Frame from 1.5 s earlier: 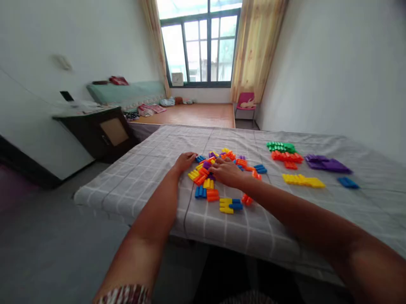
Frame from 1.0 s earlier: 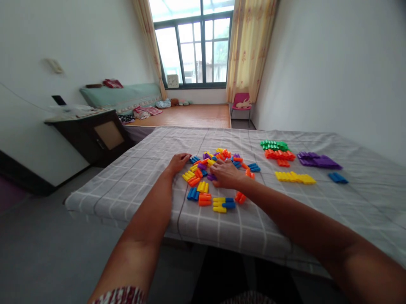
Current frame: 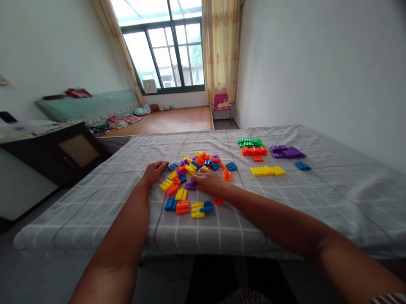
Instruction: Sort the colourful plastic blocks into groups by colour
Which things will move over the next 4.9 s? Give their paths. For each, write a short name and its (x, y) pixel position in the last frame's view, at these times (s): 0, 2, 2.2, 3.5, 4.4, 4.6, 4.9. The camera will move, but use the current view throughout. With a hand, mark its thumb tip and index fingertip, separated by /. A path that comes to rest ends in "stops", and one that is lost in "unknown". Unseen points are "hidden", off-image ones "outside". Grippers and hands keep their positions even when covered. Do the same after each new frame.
orange plastic block: hidden hidden (205, 156) (205, 156) (204, 155) (211, 150) (257, 143)
right hand: (196, 187)/(191, 183) (256, 139)/(255, 140) (223, 154)/(223, 151) (247, 160)/(245, 157) (204, 159)/(202, 152) (211, 153)/(211, 147) (256, 147)/(257, 143)

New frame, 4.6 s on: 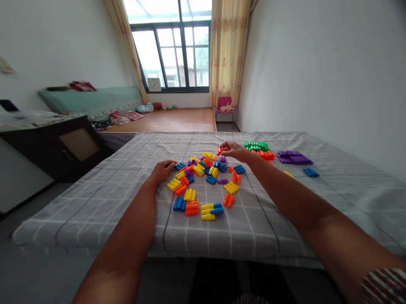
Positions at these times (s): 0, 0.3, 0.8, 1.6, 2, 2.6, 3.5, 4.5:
orange plastic block: (220, 151) (267, 147) (279, 160) (275, 164) hidden hidden hidden hidden
orange plastic block: (207, 162) (207, 162) (207, 162) (207, 161) (227, 146) (257, 159) (276, 154) (257, 158)
right hand: (221, 154)/(219, 148) (266, 151)/(266, 146) (275, 165)/(274, 161) (211, 162)/(203, 158) (229, 147)/(226, 144) (258, 157)/(256, 156) (276, 153)/(276, 152) (253, 156)/(251, 155)

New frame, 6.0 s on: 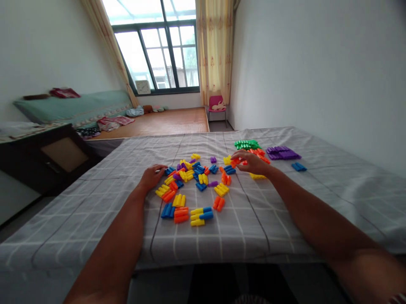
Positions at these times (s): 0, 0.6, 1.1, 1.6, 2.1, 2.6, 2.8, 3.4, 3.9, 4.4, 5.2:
orange plastic block: (235, 162) (219, 173) (252, 157) hidden hidden hidden hidden hidden hidden hidden hidden
yellow plastic block: (227, 160) (207, 171) (159, 170) stops
orange plastic block: (226, 179) (226, 179) (226, 179) (226, 179) (230, 173) (232, 180) (233, 182) (268, 145) (248, 156) stops
left hand: (165, 169)/(168, 169) (211, 164)/(211, 161) (159, 164)/(160, 163) (159, 165)/(162, 164) (160, 167)/(162, 166) (160, 167)/(162, 166) (160, 167)/(161, 166) (160, 167)/(161, 166) (160, 167)/(161, 167) (160, 167)/(162, 167) (170, 168)/(172, 167)
right hand: (238, 165)/(232, 159) (222, 177)/(214, 172) (248, 160)/(248, 156) (240, 163)/(237, 159) (230, 179)/(228, 173) (238, 185)/(228, 180) (236, 188)/(229, 180) (263, 147)/(265, 141) (244, 162)/(243, 153) (245, 161)/(244, 154) (246, 155)/(242, 150)

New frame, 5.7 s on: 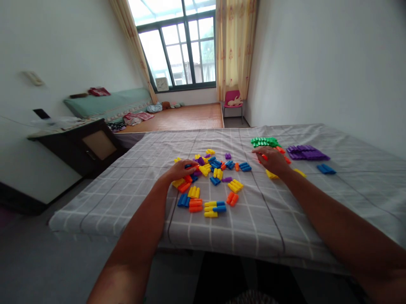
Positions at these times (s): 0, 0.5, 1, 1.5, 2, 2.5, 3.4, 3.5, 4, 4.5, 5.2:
orange plastic block: (192, 168) (197, 163) (205, 159) (233, 153) (279, 147) (274, 151) hidden hidden hidden hidden hidden
orange plastic block: hidden hidden hidden (210, 171) (210, 171) (210, 171) (211, 172) (210, 172) (262, 140) (268, 147) hidden
left hand: (197, 168)/(198, 165) (195, 159)/(198, 157) (199, 167)/(201, 161) (193, 161)/(195, 155) (177, 156)/(180, 153) (176, 158)/(179, 156) (177, 160)/(181, 158) stops
right hand: (258, 155)/(252, 152) (225, 165)/(220, 160) (205, 160)/(206, 156) (232, 153)/(235, 151) (281, 145)/(285, 146) (273, 148)/(280, 151) (213, 175)/(212, 169) (208, 179)/(207, 172) (257, 143)/(260, 140) (263, 148)/(268, 145) (203, 178)/(194, 177)

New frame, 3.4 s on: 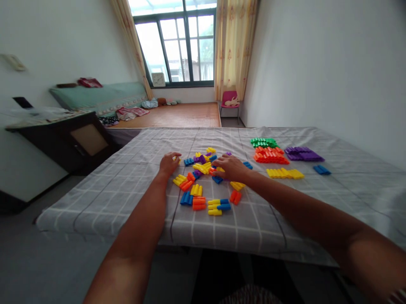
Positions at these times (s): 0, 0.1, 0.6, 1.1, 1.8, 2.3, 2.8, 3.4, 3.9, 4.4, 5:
orange plastic block: (213, 171) (212, 171) (263, 140) (268, 148) hidden hidden hidden hidden hidden hidden hidden
orange plastic block: (191, 177) (191, 177) (191, 177) (191, 177) (191, 177) (207, 162) (290, 149) (288, 156) (287, 156) (286, 155) (282, 155)
right hand: (215, 173)/(214, 167) (210, 177)/(209, 170) (259, 143)/(261, 140) (263, 148)/(268, 145) (206, 176)/(197, 174) (209, 164)/(204, 163) (292, 147)/(292, 147) (290, 153)/(288, 156) (286, 154)/(285, 156) (285, 154)/(283, 155) (288, 147)/(286, 147)

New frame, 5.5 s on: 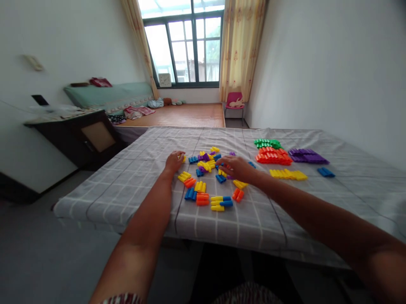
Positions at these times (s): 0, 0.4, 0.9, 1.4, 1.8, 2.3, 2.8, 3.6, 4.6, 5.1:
orange plastic block: (190, 182) (189, 180) (258, 143) (256, 143) (253, 151) stops
blue plastic block: hidden hidden (234, 162) (234, 162) (234, 162) (234, 162) (226, 158) (247, 156) (335, 171) (340, 165)
right hand: (220, 168)/(217, 167) (187, 186)/(187, 181) (254, 150)/(254, 142) (253, 148)/(253, 137) (251, 154)/(250, 150) (230, 154)/(227, 153) (228, 164)/(222, 156) (247, 159)/(245, 154) (340, 177)/(334, 162) (339, 170)/(334, 160)

